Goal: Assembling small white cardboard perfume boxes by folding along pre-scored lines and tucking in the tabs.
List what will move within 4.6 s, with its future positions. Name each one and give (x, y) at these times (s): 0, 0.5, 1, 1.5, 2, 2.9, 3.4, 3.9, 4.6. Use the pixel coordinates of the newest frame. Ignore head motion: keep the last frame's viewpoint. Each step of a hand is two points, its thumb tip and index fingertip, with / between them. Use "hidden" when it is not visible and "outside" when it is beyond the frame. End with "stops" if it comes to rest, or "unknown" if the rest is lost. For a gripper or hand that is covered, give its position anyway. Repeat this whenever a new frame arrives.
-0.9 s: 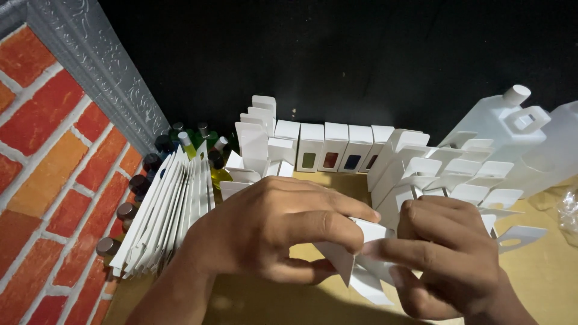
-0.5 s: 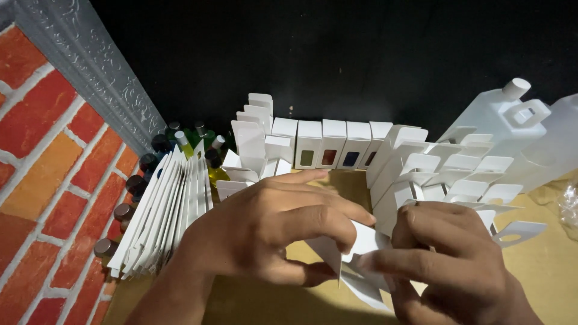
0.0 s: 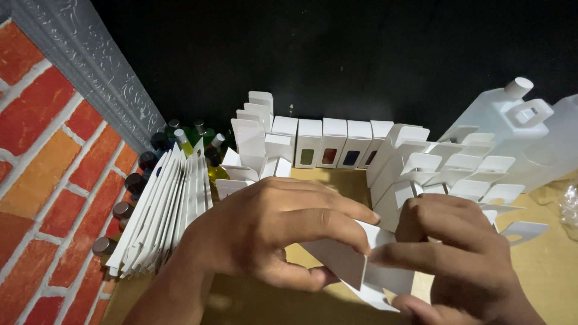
small white cardboard box: (354, 255) (359, 254) (353, 248) (353, 242) (355, 245) (357, 241) (356, 240) (358, 236) (360, 236)
left hand: (339, 273)/(362, 246) (348, 276)/(372, 251) (349, 257)/(367, 247) (349, 250)/(361, 238) (346, 258)/(368, 243) (376, 228)/(395, 227) (379, 226)/(389, 224) (379, 222)/(396, 225) (379, 220)/(399, 220)
right hand: (401, 300)/(372, 256) (405, 304)/(394, 238) (372, 267)/(390, 233) (360, 293)/(376, 228) (388, 287)/(382, 249) (368, 266)/(386, 229) (368, 264)/(387, 235) (366, 256)/(394, 217) (372, 250)/(387, 233)

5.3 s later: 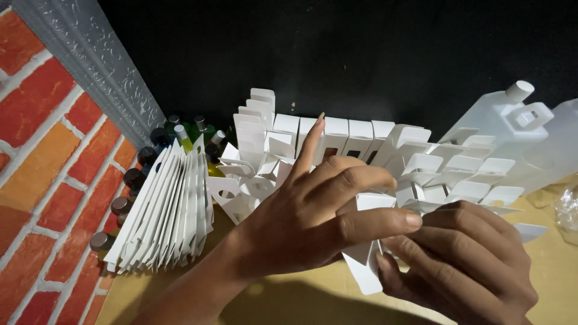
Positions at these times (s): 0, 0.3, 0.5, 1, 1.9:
small white cardboard box: (363, 233) (364, 235) (362, 233) (358, 244) (360, 236)
left hand: (383, 214)/(404, 218) (380, 211)/(409, 220) (383, 215)/(403, 219) (375, 223)/(394, 225) (392, 241)/(406, 236)
right hand: (370, 244)/(388, 238) (371, 245)/(389, 247) (366, 246)/(388, 240) (363, 276)/(405, 240) (368, 252)/(366, 206)

